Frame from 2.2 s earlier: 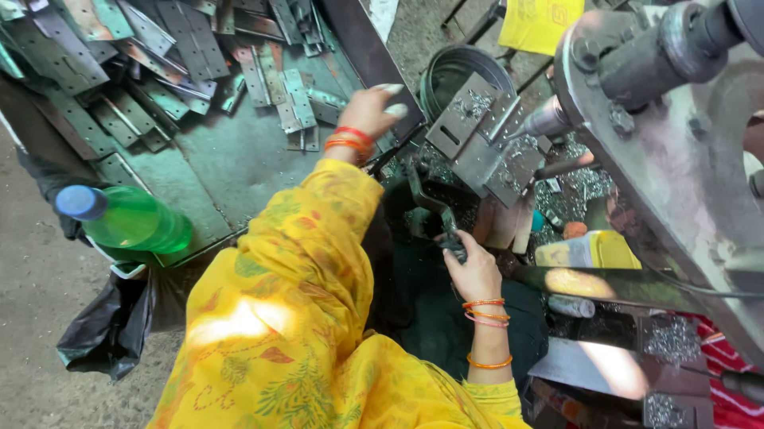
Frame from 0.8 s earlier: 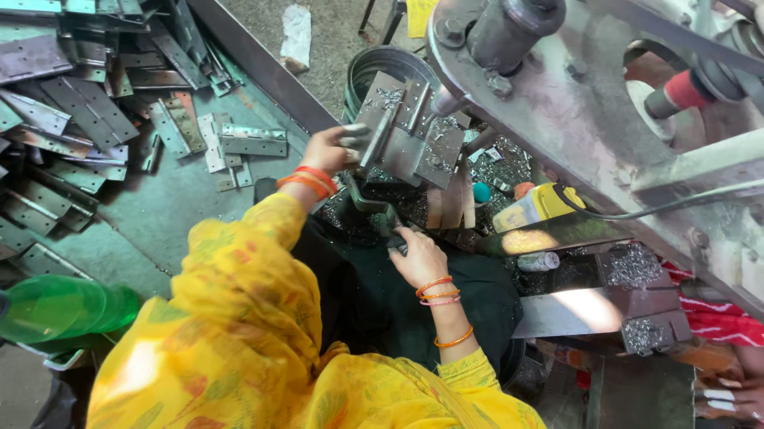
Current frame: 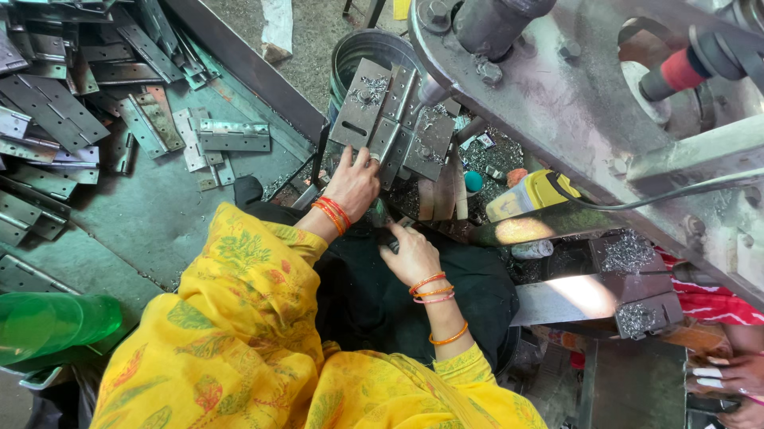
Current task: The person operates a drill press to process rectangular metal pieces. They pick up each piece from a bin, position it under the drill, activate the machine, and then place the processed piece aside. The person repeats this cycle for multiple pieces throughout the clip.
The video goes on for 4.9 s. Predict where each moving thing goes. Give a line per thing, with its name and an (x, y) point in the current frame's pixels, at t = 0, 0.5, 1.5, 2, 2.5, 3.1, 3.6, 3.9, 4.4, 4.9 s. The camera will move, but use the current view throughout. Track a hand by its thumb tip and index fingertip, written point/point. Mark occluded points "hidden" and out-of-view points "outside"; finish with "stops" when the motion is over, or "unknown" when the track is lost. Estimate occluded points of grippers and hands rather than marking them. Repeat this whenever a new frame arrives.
drill press feed lever with black grip: (389, 241) (388, 240) (382, 260) (392, 231) (399, 230) (386, 255) (395, 236) (389, 248) (401, 218) (399, 222)
steel hinge: (389, 143) (395, 130) (397, 112) (399, 104) (405, 103) (403, 101) (403, 93) (407, 87) (399, 93) (394, 146)
left hand: (369, 190)/(365, 183) (373, 167)/(370, 162) (392, 145)/(387, 135) (395, 138)/(392, 135) (394, 136)/(393, 134) (396, 141)/(394, 127) (399, 131)/(395, 113) (397, 127)/(395, 112) (392, 138)/(390, 127) (387, 187)/(374, 182)
right hand: (382, 248)/(388, 224) (382, 253)/(387, 228) (376, 271)/(379, 245) (390, 243)/(395, 219) (392, 238)/(396, 217) (383, 267)/(384, 244) (391, 251)/(395, 225) (388, 261)/(388, 240) (395, 231)/(400, 208) (392, 230)/(398, 208)

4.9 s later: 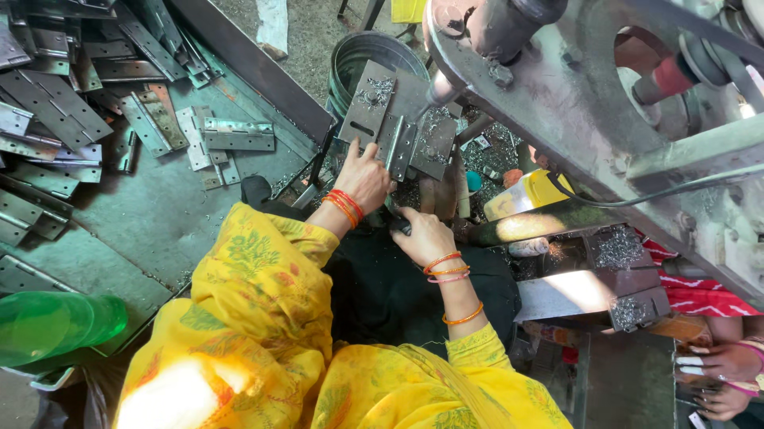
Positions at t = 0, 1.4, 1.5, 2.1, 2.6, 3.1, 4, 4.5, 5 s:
drill press feed lever with black grip: (401, 223) (424, 242) (424, 242) (394, 237) (397, 230) (387, 256) (392, 239) (386, 260) (400, 232)
steel hinge: (399, 148) (412, 148) (408, 154) (404, 142) (400, 134) (402, 131) (404, 118) (404, 120) (409, 111)
left hand: (389, 189)/(376, 183) (380, 134)/(383, 112) (389, 152)/(391, 129) (395, 171)/(394, 142) (390, 166)/(394, 137) (393, 163)/(392, 145) (397, 143)/(393, 131) (395, 148)/(395, 133) (401, 136)/(401, 126)
right hand: (394, 231)/(400, 210) (430, 181)/(429, 167) (414, 187)/(411, 171) (389, 252)/(395, 226) (391, 240)/(397, 218) (380, 272)/(382, 248) (389, 249)/(393, 225) (380, 271)/(385, 246) (399, 240)/(402, 219)

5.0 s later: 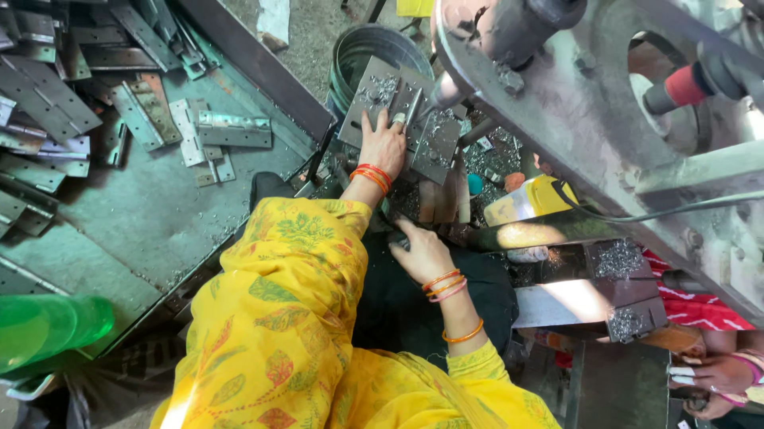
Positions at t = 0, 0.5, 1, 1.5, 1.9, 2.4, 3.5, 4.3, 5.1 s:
drill press feed lever with black grip: (398, 240) (380, 262) (391, 251) (386, 258) (390, 245) stops
steel hinge: (411, 113) (410, 107) (414, 100) stops
steel hinge: (235, 130) (235, 130) (235, 130) (235, 130) (222, 135) (235, 132) (382, 151) (389, 150) (399, 137)
left hand: (401, 140)/(401, 128) (397, 149)/(395, 135) (401, 139)/(396, 125) (398, 141)/(393, 119) (263, 137)/(259, 122) (242, 135)/(247, 123) (372, 195)/(387, 160) (361, 191)/(395, 155) (382, 185)/(408, 156)
right hand: (396, 248)/(400, 225) (375, 275)/(377, 250) (386, 265)/(392, 240) (377, 271)/(382, 244) (382, 248)/(388, 230) (383, 242)/(389, 228) (383, 248)/(391, 231) (383, 248)/(390, 231) (378, 254)/(389, 234)

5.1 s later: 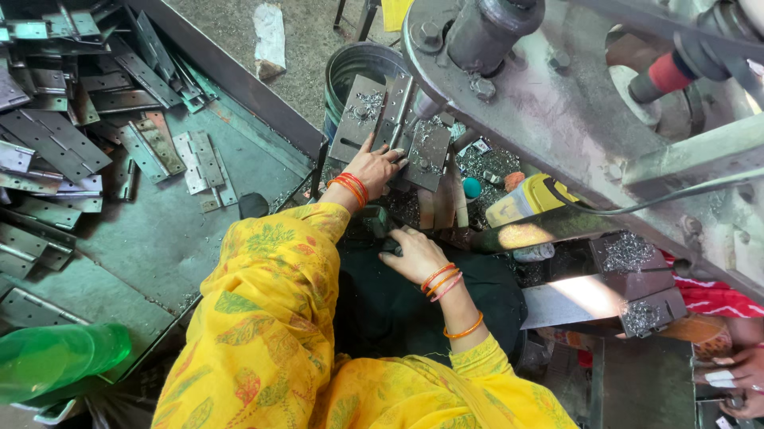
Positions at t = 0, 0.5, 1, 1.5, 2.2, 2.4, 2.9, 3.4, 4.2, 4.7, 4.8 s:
drill press feed lever with black grip: (390, 244) (385, 271) (395, 240) (392, 255) (400, 236) (393, 263) (404, 233) (392, 263) (394, 257) (402, 227) (401, 219)
steel hinge: (392, 143) (395, 139) (396, 143) (395, 126) (395, 131) (397, 127) (402, 125) (403, 114) (401, 96) (402, 100) (403, 111)
left hand: (383, 190)/(405, 160) (385, 186)/(406, 160) (389, 173)/(385, 147) (393, 154)/(388, 140) (391, 163)/(385, 155) (394, 161)/(387, 152) (394, 153)/(395, 138) (396, 144)/(396, 129) (397, 126)/(397, 114) (395, 131)/(396, 120) (394, 139)/(391, 133)
right hand: (382, 258)/(391, 237) (381, 283)/(382, 260) (390, 249)/(395, 228) (387, 270)/(390, 247) (396, 246)/(399, 233) (390, 277)/(389, 251) (399, 244)/(401, 226) (389, 278)/(390, 258) (395, 275)/(396, 249) (397, 239)/(397, 218) (396, 230)/(398, 207)

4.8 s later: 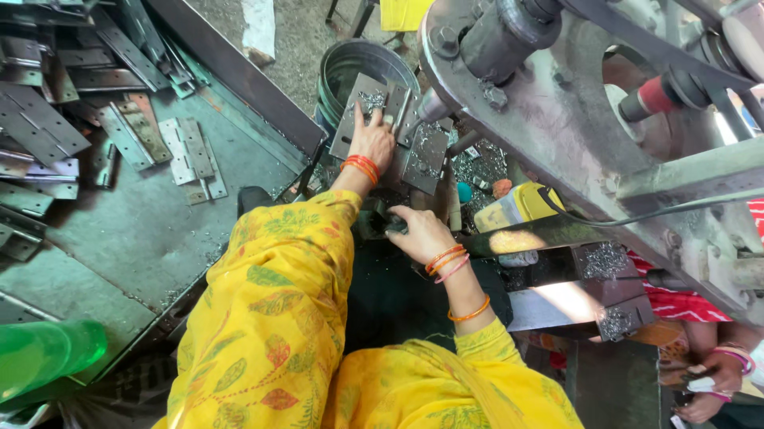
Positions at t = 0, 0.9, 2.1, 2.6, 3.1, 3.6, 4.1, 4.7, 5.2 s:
drill press feed lever with black grip: (395, 223) (396, 228) (416, 246) (416, 246) (416, 246) (404, 233) (387, 251) (391, 251) (381, 264)
steel hinge: (401, 114) (389, 159) (390, 175) (399, 167) (384, 161) (386, 160) (389, 149) (390, 142) (390, 131)
left hand: (389, 141)/(387, 135) (375, 187)/(373, 176) (369, 169)/(378, 154) (357, 142)/(354, 123) (371, 158)/(369, 140) (388, 207)/(380, 162) (384, 188)/(382, 153) (382, 168)/(379, 152) (382, 157)/(384, 144)
right hand: (390, 234)/(392, 211) (385, 238)/(392, 216) (397, 191)/(403, 180) (415, 192)/(412, 181) (378, 195)/(380, 172) (396, 236)/(395, 215) (380, 266)/(392, 232) (383, 260)/(392, 230) (377, 274)/(386, 239)

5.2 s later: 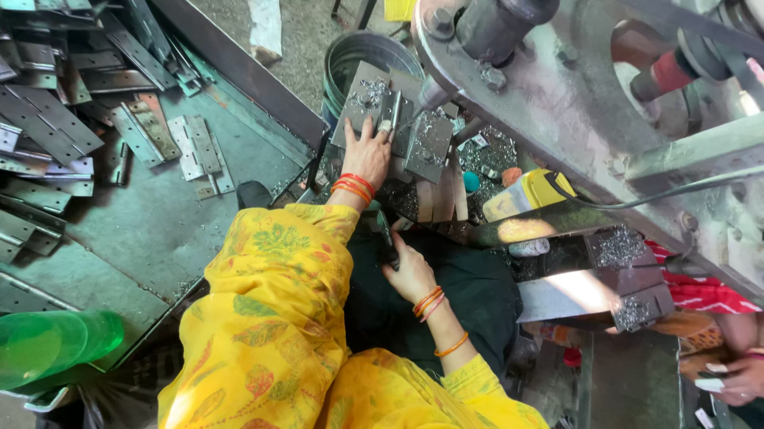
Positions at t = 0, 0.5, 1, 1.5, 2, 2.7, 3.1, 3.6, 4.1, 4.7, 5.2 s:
drill press feed lever with black grip: (389, 254) (400, 234) (399, 228) (390, 264) (395, 237) (400, 230) (387, 266) (402, 230) stops
steel hinge: (394, 119) (399, 121) (397, 120) (399, 120) (401, 109) (400, 104) (405, 87) (400, 100) stops
steel hinge: (196, 147) (196, 147) (196, 147) (196, 147) (196, 147) (196, 147) (196, 147) (196, 147) (198, 148) (203, 154) (235, 191)
left hand: (387, 147)/(389, 134) (389, 153)/(386, 143) (390, 155)/(384, 152) (392, 157)/(387, 151) (394, 138)/(391, 135) (394, 153)/(385, 132) (402, 140)/(391, 121) (312, 126)/(300, 103) (218, 175)/(193, 168) (227, 182)/(207, 174) (241, 219)/(223, 199)
right hand: (385, 264)/(393, 228) (393, 244)/(401, 216) (395, 237)/(400, 212) (384, 279)/(395, 239) (391, 249)/(397, 217) (394, 240)/(398, 216) (381, 276)/(384, 248) (391, 238)/(396, 213) (384, 235)/(390, 218) (386, 233)/(392, 215) (391, 235)/(397, 220)

